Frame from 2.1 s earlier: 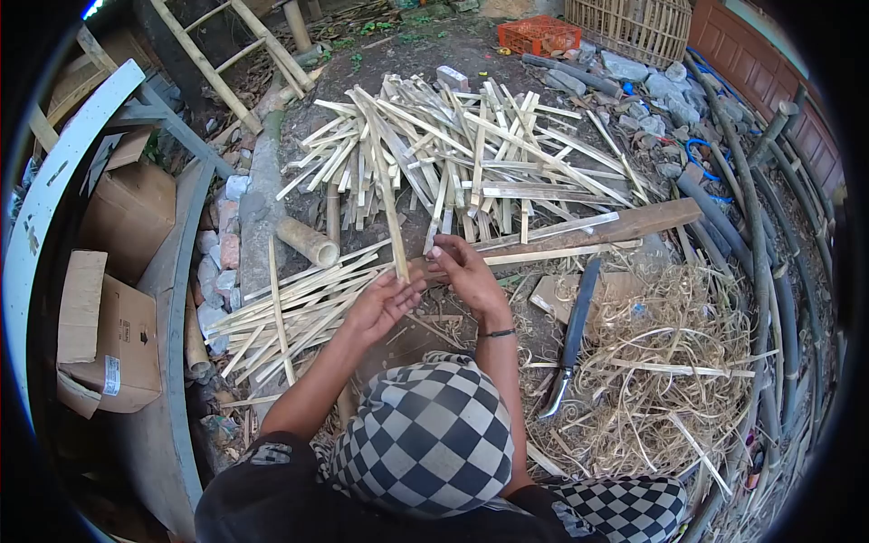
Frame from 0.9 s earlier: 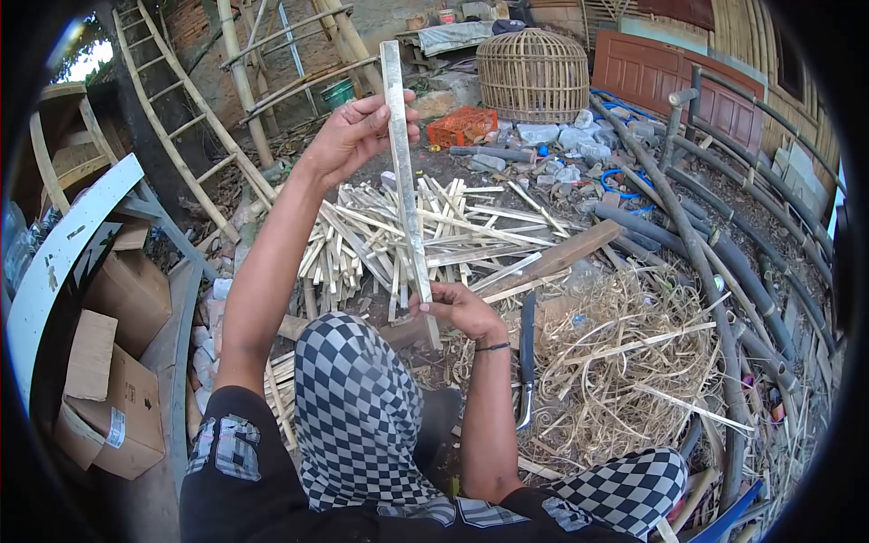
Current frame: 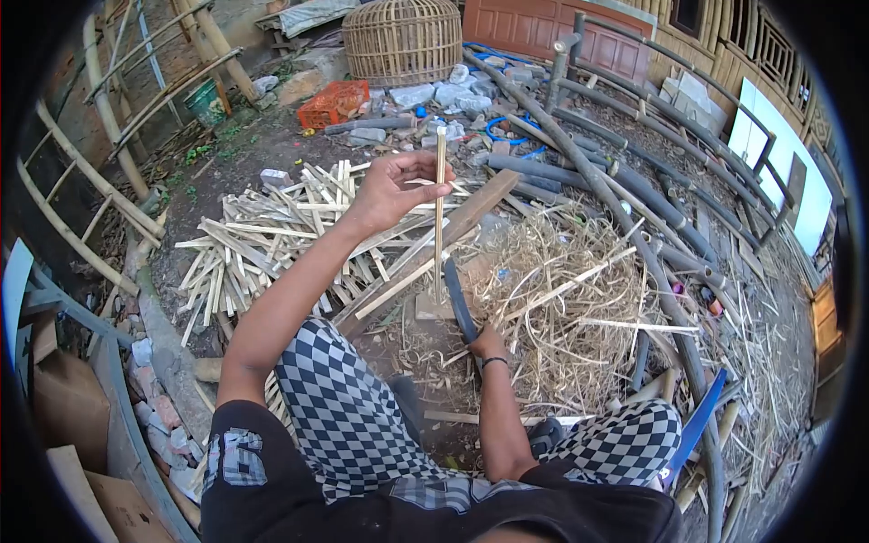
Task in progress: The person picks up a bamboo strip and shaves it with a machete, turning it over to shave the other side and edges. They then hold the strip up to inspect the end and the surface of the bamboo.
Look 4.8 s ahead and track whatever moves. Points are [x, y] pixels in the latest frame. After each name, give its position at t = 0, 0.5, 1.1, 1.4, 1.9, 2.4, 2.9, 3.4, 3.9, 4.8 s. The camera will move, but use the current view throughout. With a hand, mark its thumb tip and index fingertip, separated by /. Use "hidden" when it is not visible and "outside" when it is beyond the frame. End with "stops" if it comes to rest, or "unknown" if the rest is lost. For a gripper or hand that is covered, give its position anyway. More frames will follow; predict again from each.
flat bamboo strip: [439, 217] [452, 238] [457, 216] [477, 230] [489, 239] [491, 250] [489, 254] [493, 256] [496, 260] [501, 256]
machete with dark blade: [466, 319] [468, 322] [556, 179] [557, 192] [541, 192] [531, 193] [525, 195] [528, 205] [532, 220] [532, 219]
left hand: [448, 187]/[448, 166] [466, 203]/[470, 184] [466, 178]/[469, 166] [492, 198]/[492, 184] [502, 220]/[506, 203] [505, 236]/[512, 219] [505, 240]/[510, 222] [510, 245]/[515, 230] [512, 256]/[517, 244] [517, 251]/[516, 235]
right hand: [465, 345]/[481, 334] [468, 349]/[486, 337] [550, 187]/[553, 188] [548, 200]/[545, 203] [543, 203]/[533, 200] [536, 219]/[528, 223] [531, 223]/[523, 229] [538, 233]/[531, 241] [546, 250]/[534, 254] [545, 247]/[546, 241]

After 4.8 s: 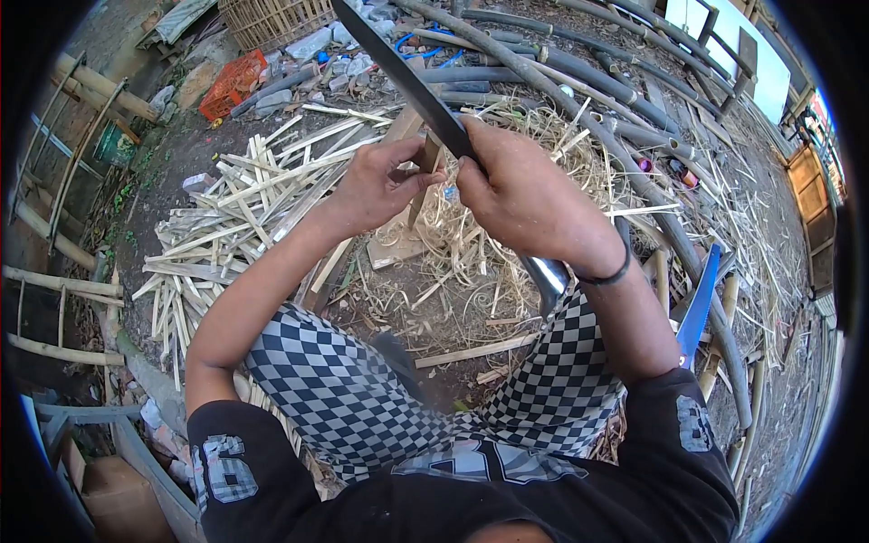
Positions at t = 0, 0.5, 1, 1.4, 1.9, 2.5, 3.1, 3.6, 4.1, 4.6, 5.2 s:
flat bamboo strip: [424, 183] [421, 178] [434, 179] [419, 192] [416, 179] [410, 171] stops
machete with dark blade: [445, 128] [443, 117] [455, 117] [429, 157] [426, 141] [433, 115] [423, 122] stops
left hand: [440, 172]/[435, 152] [443, 161]/[441, 141] [458, 187]/[444, 172] [440, 199]/[429, 154] [428, 188]/[429, 171] [421, 180]/[418, 169] stops
right hand: [467, 160]/[468, 151] [469, 152]/[456, 134] [479, 144]/[471, 130] [456, 179]/[457, 173] [443, 163]/[455, 155] [446, 137]/[443, 129] [449, 155]/[448, 133] [448, 156]/[449, 126] [450, 153]/[448, 132] [449, 149]/[448, 138] [452, 160]/[456, 115]

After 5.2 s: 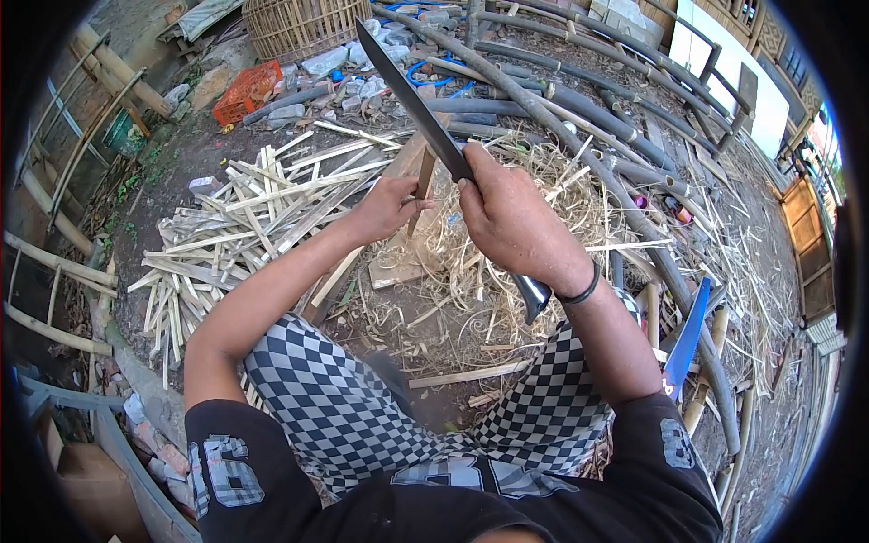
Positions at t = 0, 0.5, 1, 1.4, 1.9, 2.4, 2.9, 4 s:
flat bamboo strip: [422, 190] [427, 173] [424, 184] [426, 163] [414, 191] [419, 186] [407, 183] [397, 180]
machete with dark blade: [444, 147] [456, 122] [448, 130] [451, 118] [425, 153] [431, 131] [412, 126] [393, 123]
left hand: [433, 200]/[428, 190] [441, 183]/[432, 173] [437, 201]/[426, 189] [441, 180]/[435, 174] [429, 202]/[430, 185] [433, 191]/[431, 184] [421, 180]/[418, 173] [407, 166]/[400, 159]
right hand: [470, 185]/[476, 144] [477, 160]/[481, 150] [463, 159]/[470, 152] [466, 162]/[471, 149] [440, 180]/[440, 171] [457, 167]/[458, 153] [431, 143]/[438, 140] [407, 147]/[426, 147]

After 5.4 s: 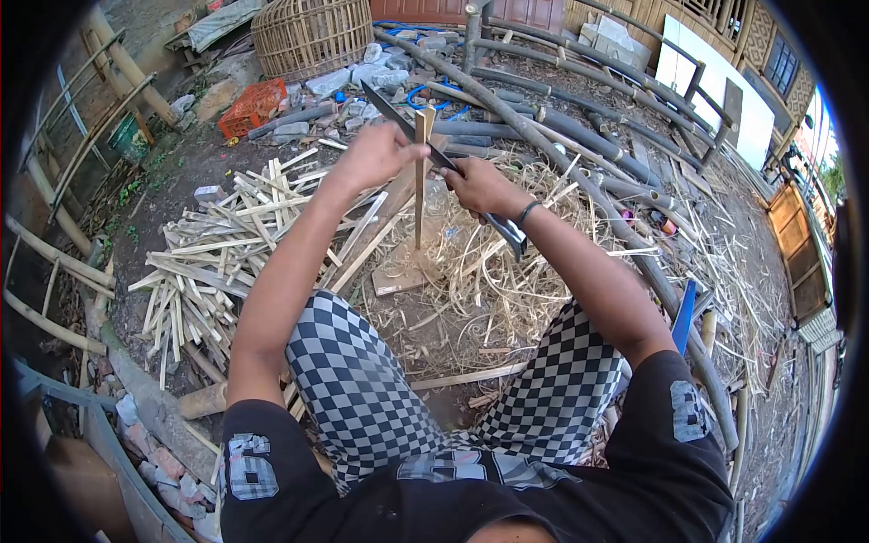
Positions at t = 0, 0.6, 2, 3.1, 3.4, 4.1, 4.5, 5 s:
flat bamboo strip: [420, 181] [411, 179] [402, 190] [384, 191] [381, 187] [403, 167] [397, 192] [402, 191]
machete with dark blade: [439, 157] [425, 166] [414, 169] [402, 194] [404, 196] [433, 176] [421, 200] [420, 206]
left hand: [426, 154]/[400, 140] [416, 115]/[403, 110] [424, 123]/[420, 120] [398, 110]/[389, 101] [389, 109]/[380, 100] [407, 115]/[393, 94] [401, 121]/[398, 107] [410, 119]/[410, 120]
right hand: [445, 168]/[450, 177] [419, 180]/[430, 199] [409, 176]/[430, 203] [401, 190]/[415, 205] [400, 200]/[412, 218] [429, 183]/[450, 208] [417, 205]/[435, 222] [413, 215]/[425, 228]

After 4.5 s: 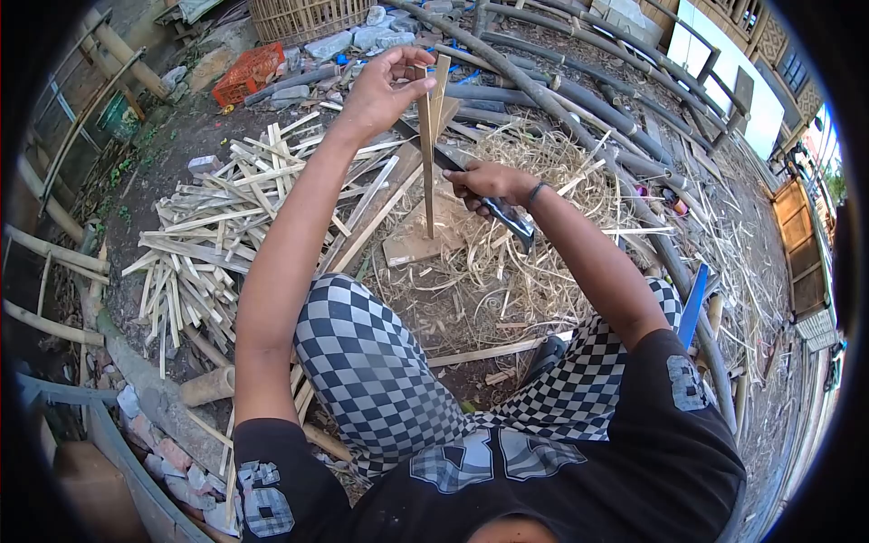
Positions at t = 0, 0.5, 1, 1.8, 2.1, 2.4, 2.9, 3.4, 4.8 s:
machete with dark blade: [448, 166] [447, 172] [440, 178] [433, 137] [428, 168] [433, 173] [446, 160] [433, 162] [435, 179]
left hand: [435, 75]/[431, 60] [445, 73]/[443, 76] [445, 69]/[438, 73] [426, 74]/[406, 70] [428, 78]/[408, 77] [430, 78]/[418, 82] [434, 74]/[412, 77] [427, 81]/[407, 73] [391, 81]/[385, 80]
right hand: [444, 171]/[464, 191] [438, 181]/[452, 197] [427, 178]/[429, 193] [436, 140]/[439, 153] [428, 174]/[436, 175] [427, 186]/[435, 207] [453, 170]/[462, 180] [435, 180]/[440, 181] [445, 191]/[453, 196]

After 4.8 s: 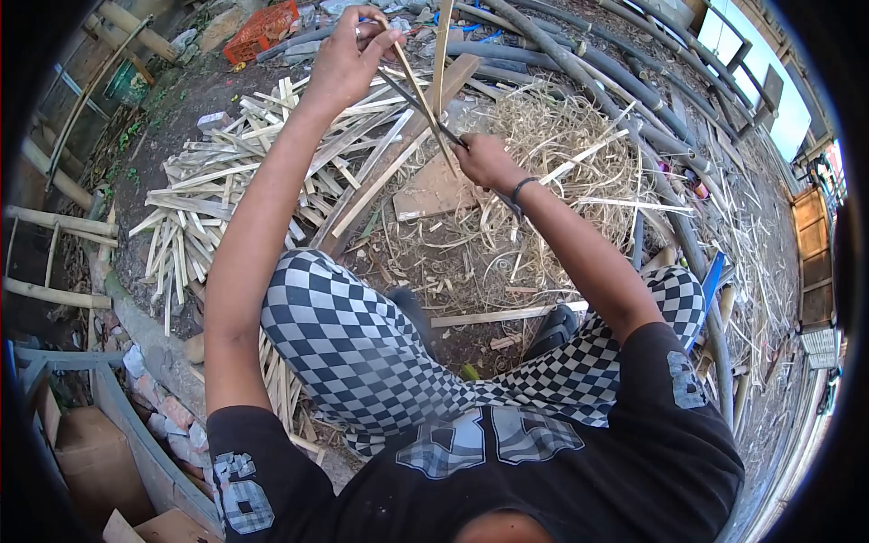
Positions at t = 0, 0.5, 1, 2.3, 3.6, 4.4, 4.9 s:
flat bamboo strip: [421, 100] [410, 113] [413, 122] [412, 134] [398, 142] [404, 150] [403, 154]
machete with dark blade: [445, 132] [428, 145] [433, 157] [427, 157] [416, 166] [430, 180] [430, 192]
left hand: [392, 25]/[387, 25] [398, 33]/[367, 23] [407, 31]/[410, 37] [372, 37]/[378, 62] [346, 46]/[355, 67] stops
right hand: [455, 145]/[464, 151] [437, 151]/[445, 155] [434, 170]/[447, 182] [428, 168]/[432, 187] [420, 175]/[428, 189] [430, 190]/[433, 209] [433, 199]/[443, 209]

